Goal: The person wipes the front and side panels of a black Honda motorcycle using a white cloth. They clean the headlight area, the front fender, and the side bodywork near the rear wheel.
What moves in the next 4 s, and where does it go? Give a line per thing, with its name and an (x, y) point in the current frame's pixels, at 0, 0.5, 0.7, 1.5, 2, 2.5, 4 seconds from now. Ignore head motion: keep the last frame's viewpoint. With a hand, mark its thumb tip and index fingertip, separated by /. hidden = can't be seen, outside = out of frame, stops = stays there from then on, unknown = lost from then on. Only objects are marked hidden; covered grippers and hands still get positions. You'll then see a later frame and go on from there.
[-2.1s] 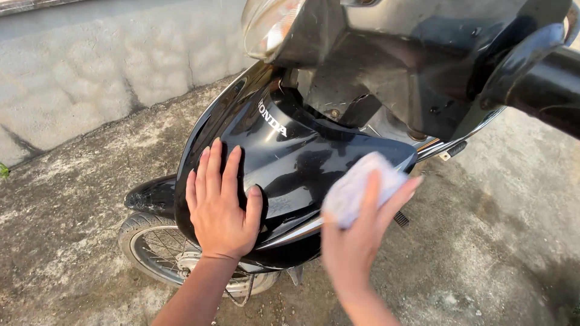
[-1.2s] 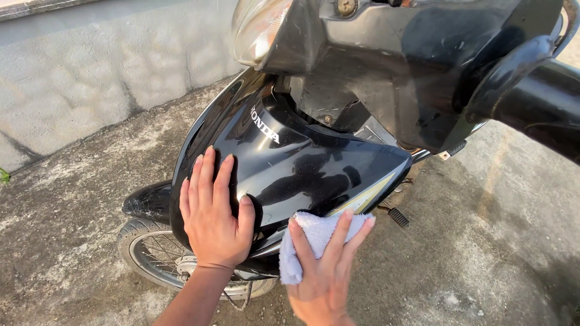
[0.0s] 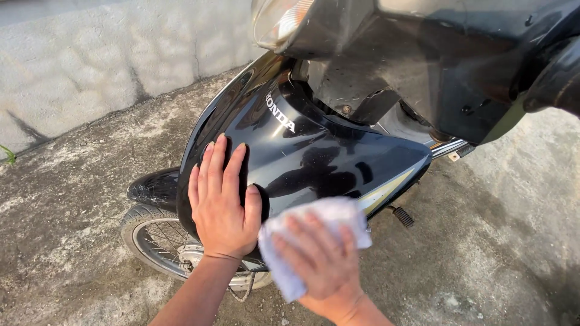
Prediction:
white terry cloth: (313, 243) (311, 244) (379, 189) (294, 269) (296, 260) (320, 251) outside
left hand: (254, 190)/(243, 147) (248, 186)/(243, 145) (246, 188)/(244, 147) (249, 187)/(246, 147) (246, 186)/(245, 147) (247, 186)/(245, 149) outside/(363, 301)
right hand: (290, 252)/(292, 224) (285, 257)/(280, 232) (343, 210)/(342, 184) (276, 279)/(277, 251) (281, 275)/(273, 249) (311, 269)/(300, 238) (441, 297)/(404, 272)

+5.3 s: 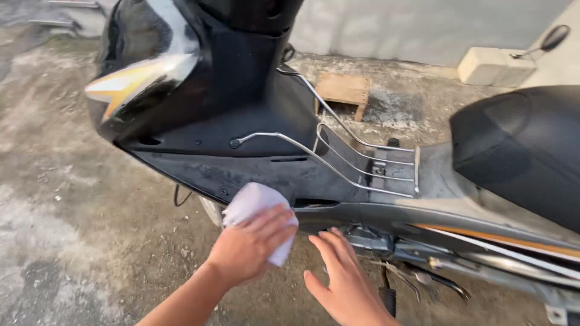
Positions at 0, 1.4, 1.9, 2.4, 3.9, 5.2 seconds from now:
white terry cloth: (260, 220) (197, 202) (216, 198) (267, 226) (268, 227) (208, 198)
left hand: (265, 261)/(287, 227) (235, 222)/(240, 197) (257, 225)/(258, 198) (289, 251)/(294, 225) (287, 252)/(294, 222) (244, 222)/(250, 196)
right hand: (309, 279)/(312, 244) (311, 199)/(321, 156) (318, 203)/(325, 150) (329, 211)/(340, 155) stops

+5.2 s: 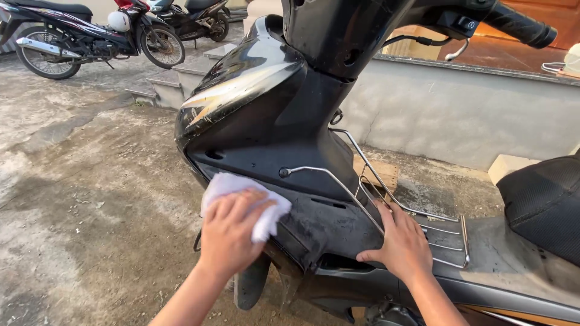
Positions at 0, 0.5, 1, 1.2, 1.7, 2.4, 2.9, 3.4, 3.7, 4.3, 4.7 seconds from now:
white terry cloth: (243, 203) (274, 222) (287, 259) (203, 197) (210, 193) (252, 282) (252, 265) (259, 268) (248, 239) (247, 294) (253, 244)
left hand: (272, 237)/(285, 208) (295, 246)/(294, 222) (296, 279)/(312, 256) (233, 212)/(207, 188) (229, 202)/(199, 186) (240, 282)/(239, 274) (264, 287)/(271, 258) (258, 291)/(274, 277) (258, 255)/(263, 248) (250, 311)/(269, 293) (265, 268)/(271, 244)
right hand: (358, 257)/(377, 198) (357, 258)/(376, 200) (355, 257)/(375, 200) (358, 259)/(375, 202) (359, 258)/(378, 201) (359, 257)/(379, 199) (360, 254)/(378, 197) (360, 255)/(378, 199) (360, 255)/(388, 207) (370, 243)/(395, 210) (369, 236)/(389, 207)

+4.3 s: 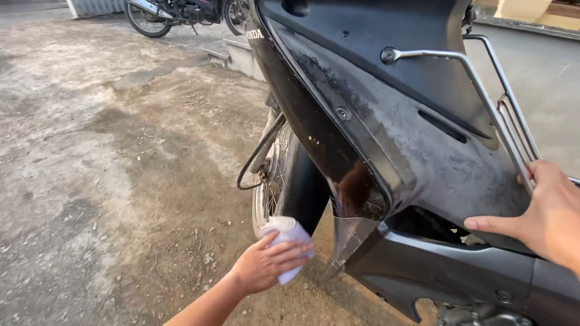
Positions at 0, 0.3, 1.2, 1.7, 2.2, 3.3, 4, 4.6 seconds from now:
white terry cloth: (286, 246) (306, 189) (302, 181) (300, 215) (285, 259) (283, 220) (289, 240) (300, 186)
left hand: (285, 268)/(313, 252) (313, 224)/(330, 191) (308, 207)/(314, 174) (307, 248)/(324, 224) (271, 274)/(292, 272) (276, 245)/(298, 236) (278, 254)/(299, 252) (308, 216)/(317, 184)
right hand: (474, 223)/(529, 185) (485, 206)/(530, 169) (347, 179)/(371, 142) (345, 189)/(367, 143) (345, 192)/(368, 147) (345, 187)/(367, 145) stops

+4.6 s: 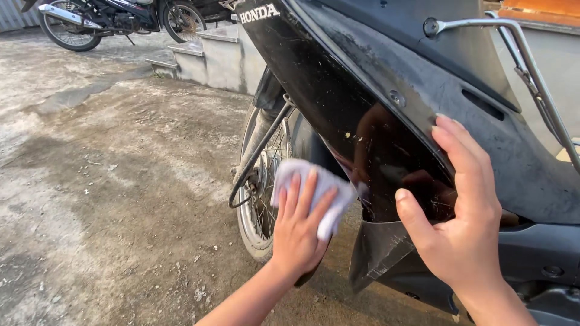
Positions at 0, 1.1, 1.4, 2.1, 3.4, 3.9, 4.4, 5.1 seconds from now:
white terry cloth: (313, 195) (327, 249) (342, 256) (323, 265) (355, 250) (314, 280) (304, 284) (333, 281)
left hand: (326, 226)/(334, 189) (308, 204)/(320, 212) (332, 200)/(336, 240) (348, 219)/(372, 247) (294, 207)/(341, 243) (291, 249)/(281, 222) (277, 278)/(278, 258) (304, 238)/(379, 254)
right hand: (406, 188)/(437, 133) (477, 175)/(479, 152) (376, 250)/(375, 255) (375, 263)/(369, 236) (402, 217)/(371, 201) (348, 272)/(355, 258) (341, 307)/(353, 301) (341, 259)/(343, 266)

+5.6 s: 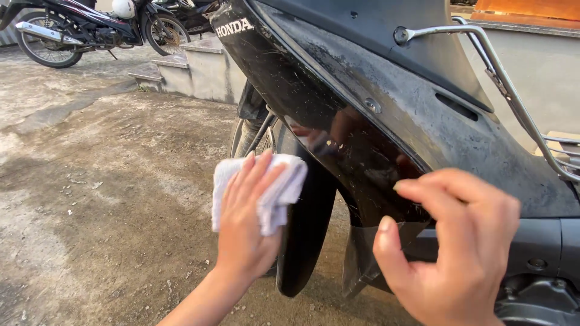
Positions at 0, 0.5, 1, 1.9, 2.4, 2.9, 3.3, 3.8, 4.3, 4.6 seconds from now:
white terry cloth: (258, 190) (296, 241) (288, 271) (302, 229) (303, 207) (311, 198) (300, 165) (296, 211) (297, 255) (299, 175)
left hand: (279, 202)/(282, 167) (305, 261)/(330, 238) (292, 284)/(321, 272) (309, 258)/(337, 234) (320, 243)/(342, 206) (326, 227)/(343, 205) (315, 195)/(328, 161) (314, 228)/(318, 201) (311, 282)/(328, 251) (324, 191)/(326, 162)
right hand: (388, 213)/(404, 188) (382, 192)/(425, 140) (386, 188)/(426, 138) (392, 188)/(428, 138) (388, 193)/(428, 139) (432, 197)/(429, 135) (430, 190)/(423, 135) (407, 187)/(421, 137) stops

